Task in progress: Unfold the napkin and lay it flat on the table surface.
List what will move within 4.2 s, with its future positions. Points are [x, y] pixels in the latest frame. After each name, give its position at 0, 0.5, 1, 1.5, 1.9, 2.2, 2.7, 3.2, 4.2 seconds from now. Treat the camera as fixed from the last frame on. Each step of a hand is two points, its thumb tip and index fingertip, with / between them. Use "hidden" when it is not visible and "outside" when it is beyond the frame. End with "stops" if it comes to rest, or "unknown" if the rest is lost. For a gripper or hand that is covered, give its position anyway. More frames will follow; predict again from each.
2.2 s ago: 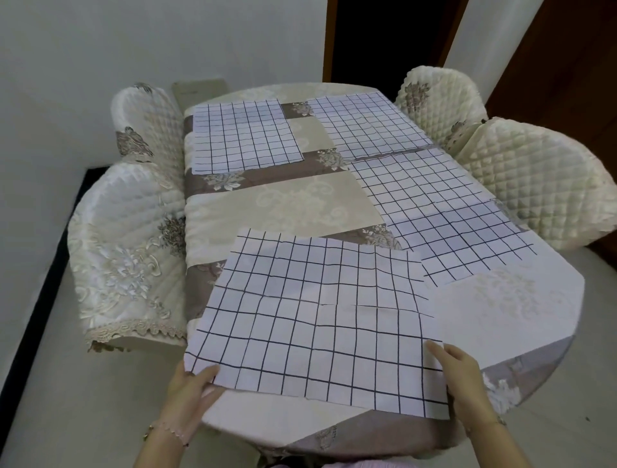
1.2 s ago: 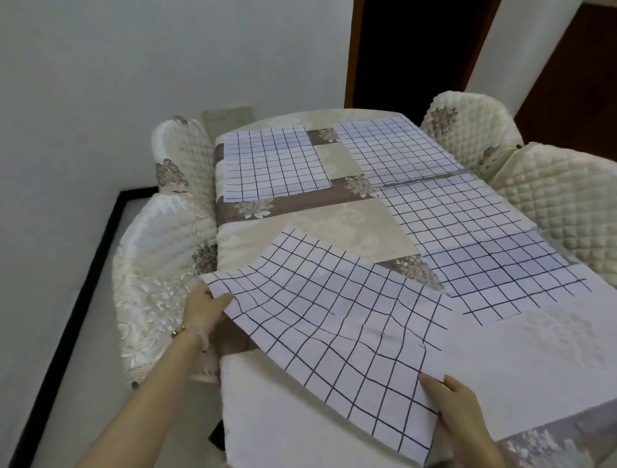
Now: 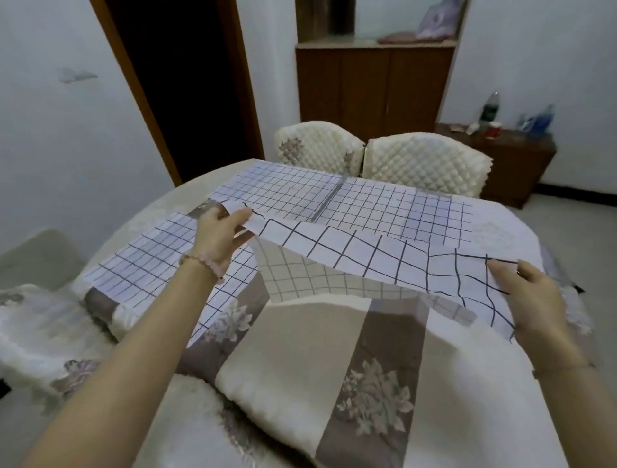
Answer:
white grid-patterned napkin: [362, 262] [343, 297] [342, 335] [336, 340] stops
left hand: [249, 210]/[249, 206] [247, 280]/[241, 289] [231, 338]/[231, 335] [225, 344]/[224, 336] [229, 345]/[228, 331] [274, 359]/[296, 344] [293, 321]/[301, 308] [312, 308]/[318, 307] [239, 361]/[267, 309]
right hand: [489, 261]/[489, 276] [441, 343]/[441, 345] [429, 385]/[435, 389] [436, 408]/[449, 406] [444, 411]/[466, 409] [364, 371]/[361, 357] [384, 357]/[401, 339] [372, 325]/[375, 322] [400, 428]/[433, 378]

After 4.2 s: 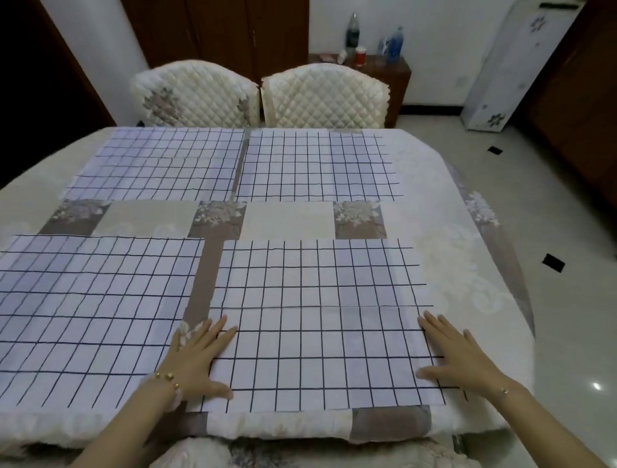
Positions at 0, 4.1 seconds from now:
left hand: [234, 398]/[233, 319] outside
right hand: [413, 369]/[420, 312] outside

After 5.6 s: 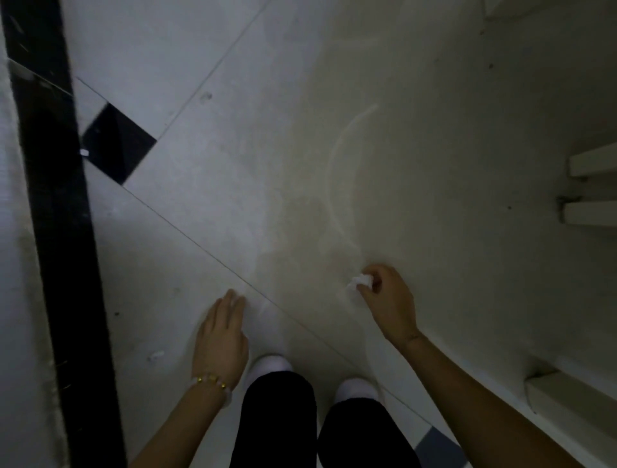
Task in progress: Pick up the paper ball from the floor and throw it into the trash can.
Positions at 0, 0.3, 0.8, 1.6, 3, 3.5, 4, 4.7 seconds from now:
crumpled white paper ball: [362, 282] [409, 326] hidden hidden outside outside outside hidden
left hand: [236, 336]/[238, 311] [223, 356]/[231, 331] unknown
right hand: [358, 279]/[363, 276] [396, 312]/[402, 310] unknown

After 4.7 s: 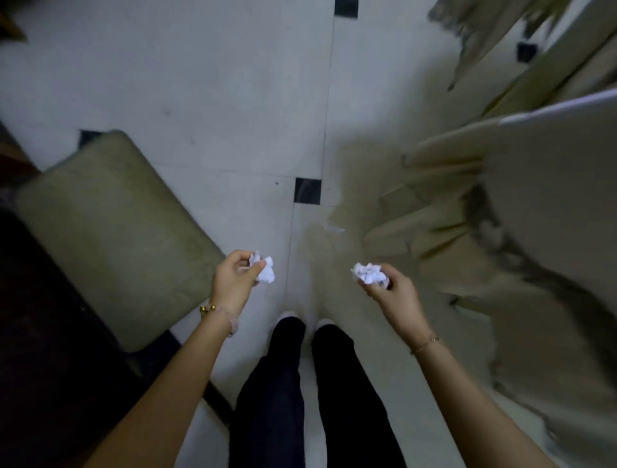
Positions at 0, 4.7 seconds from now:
crumpled white paper ball: [376, 276] outside
crumpled white paper ball: [365, 273] outside
left hand: [265, 260]/[260, 263] outside
right hand: [361, 280]/[362, 282] outside

